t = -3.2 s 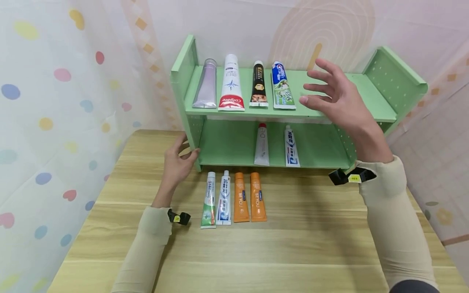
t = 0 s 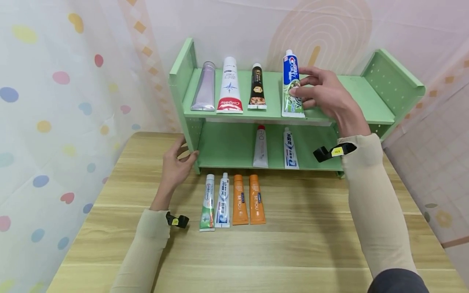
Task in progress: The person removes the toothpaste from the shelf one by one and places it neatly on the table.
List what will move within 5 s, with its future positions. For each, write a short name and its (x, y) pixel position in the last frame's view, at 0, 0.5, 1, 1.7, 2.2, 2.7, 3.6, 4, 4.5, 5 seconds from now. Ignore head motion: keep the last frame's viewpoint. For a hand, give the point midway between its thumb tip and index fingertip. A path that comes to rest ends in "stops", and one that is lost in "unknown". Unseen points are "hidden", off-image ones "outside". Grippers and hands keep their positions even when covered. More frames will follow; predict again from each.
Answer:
blue and green Crest toothpaste tube: (292, 85) (296, 86) (302, 96) (298, 120) (297, 138) (293, 152) (288, 167) (285, 175) (282, 184) (280, 193)
right hand: (281, 82) (287, 84) (294, 93) (290, 117) (290, 137) (285, 151) (279, 163) (277, 170) (274, 179) (271, 188)

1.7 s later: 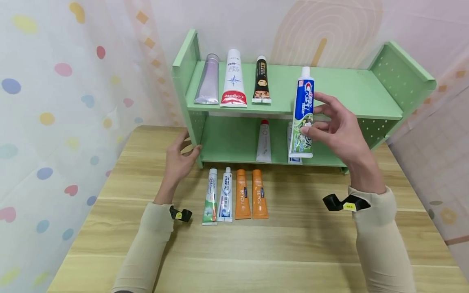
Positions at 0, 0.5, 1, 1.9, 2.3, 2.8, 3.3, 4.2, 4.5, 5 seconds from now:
blue and green Crest toothpaste tube: (303, 115) (302, 134) (298, 148) (292, 163) (289, 171) (286, 180) (283, 189) (279, 197) stops
right hand: (295, 112) (294, 132) (289, 146) (283, 159) (280, 166) (277, 174) (274, 184) (270, 192) (269, 193) (267, 195)

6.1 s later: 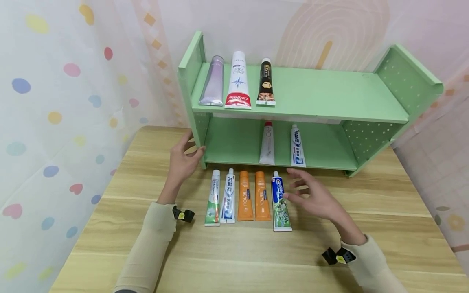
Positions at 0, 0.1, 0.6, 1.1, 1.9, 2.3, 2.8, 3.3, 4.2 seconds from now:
right hand: (274, 182) (275, 179) (282, 161) (289, 142) (289, 106) (287, 87) (281, 74) (270, 71) (257, 75)

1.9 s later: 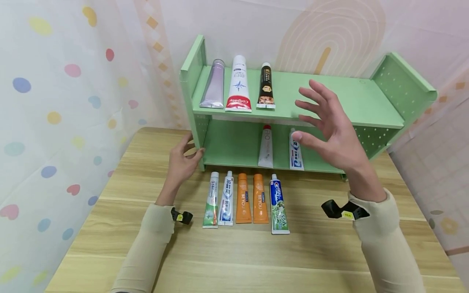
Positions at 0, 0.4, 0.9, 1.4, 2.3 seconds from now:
right hand: (290, 109) (288, 91) (282, 78) (271, 75) (257, 78)

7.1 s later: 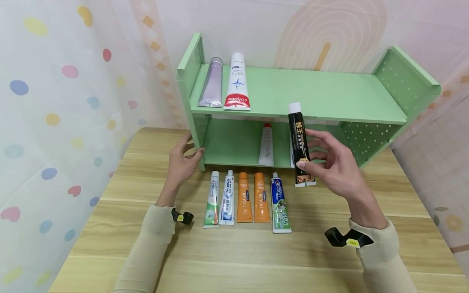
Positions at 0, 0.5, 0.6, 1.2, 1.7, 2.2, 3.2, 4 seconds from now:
black toothpaste tube with white cap: (300, 145) (302, 155) (303, 158) (304, 174) (303, 186) (301, 197) (297, 202) (298, 202)
right hand: (290, 148) (291, 157) (292, 159) (293, 173) (291, 186) (289, 196) (285, 202) (289, 200)

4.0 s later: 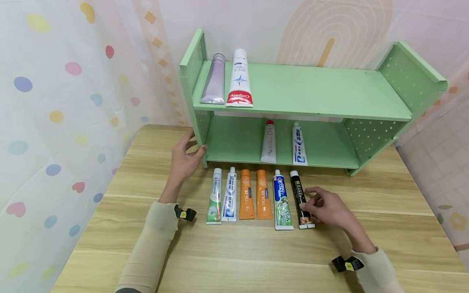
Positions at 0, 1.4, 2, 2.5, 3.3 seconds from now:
right hand: (291, 197) (286, 163) (284, 146) (284, 124) (263, 90)

